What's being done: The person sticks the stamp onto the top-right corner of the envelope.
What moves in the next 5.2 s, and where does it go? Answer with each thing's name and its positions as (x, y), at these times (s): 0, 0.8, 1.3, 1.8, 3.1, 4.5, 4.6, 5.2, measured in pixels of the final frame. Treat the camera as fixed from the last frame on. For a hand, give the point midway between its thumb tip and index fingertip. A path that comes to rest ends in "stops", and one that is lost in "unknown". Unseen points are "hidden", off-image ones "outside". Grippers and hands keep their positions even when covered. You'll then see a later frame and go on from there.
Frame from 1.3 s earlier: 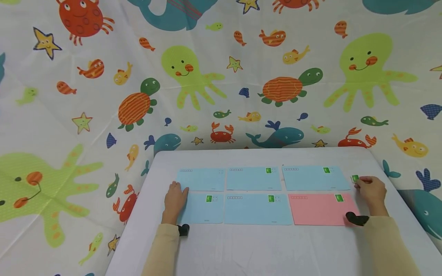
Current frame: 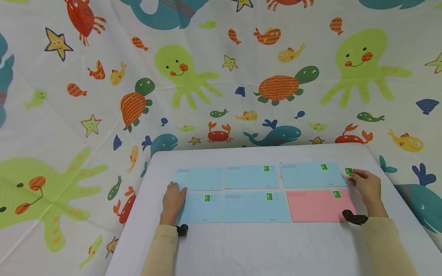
green postage stamp: (349, 172) (345, 170) (342, 171) (339, 171) (329, 166) (319, 164) (318, 163) (313, 164)
right hand: (353, 172) (348, 170) (345, 171) (342, 170) (330, 165) (319, 163) (318, 163) (313, 162)

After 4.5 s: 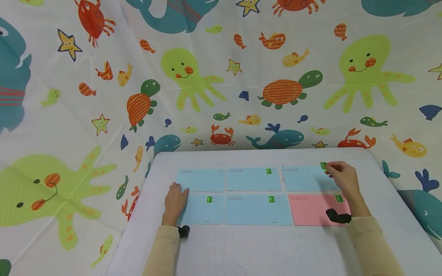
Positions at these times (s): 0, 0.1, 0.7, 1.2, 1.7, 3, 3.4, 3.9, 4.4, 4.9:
green postage stamp: (324, 166) (323, 165) (318, 166) (314, 163) (309, 161) (295, 161) (291, 160) (285, 160) (279, 160) (273, 160)
right hand: (324, 164) (323, 164) (319, 164) (315, 163) (309, 162) (295, 161) (290, 160) (285, 160) (278, 160) (272, 159)

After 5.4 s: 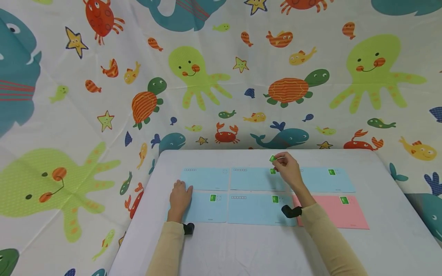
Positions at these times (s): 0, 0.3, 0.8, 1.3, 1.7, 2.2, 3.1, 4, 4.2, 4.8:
green postage stamp: (273, 159) (270, 160) (264, 160) (255, 162) (247, 164) (238, 166) (225, 169) (222, 171) stops
right hand: (271, 159) (269, 159) (262, 160) (252, 162) (245, 164) (235, 166) (222, 169) (219, 170) stops

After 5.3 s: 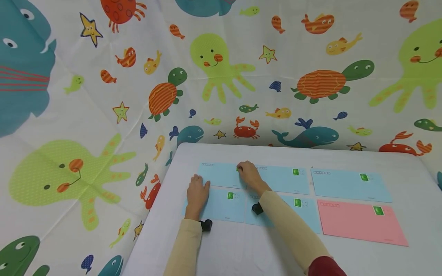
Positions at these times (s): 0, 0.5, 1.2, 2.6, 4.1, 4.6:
right hand: (234, 170) (233, 171) (233, 171) (233, 172) (257, 174) unknown

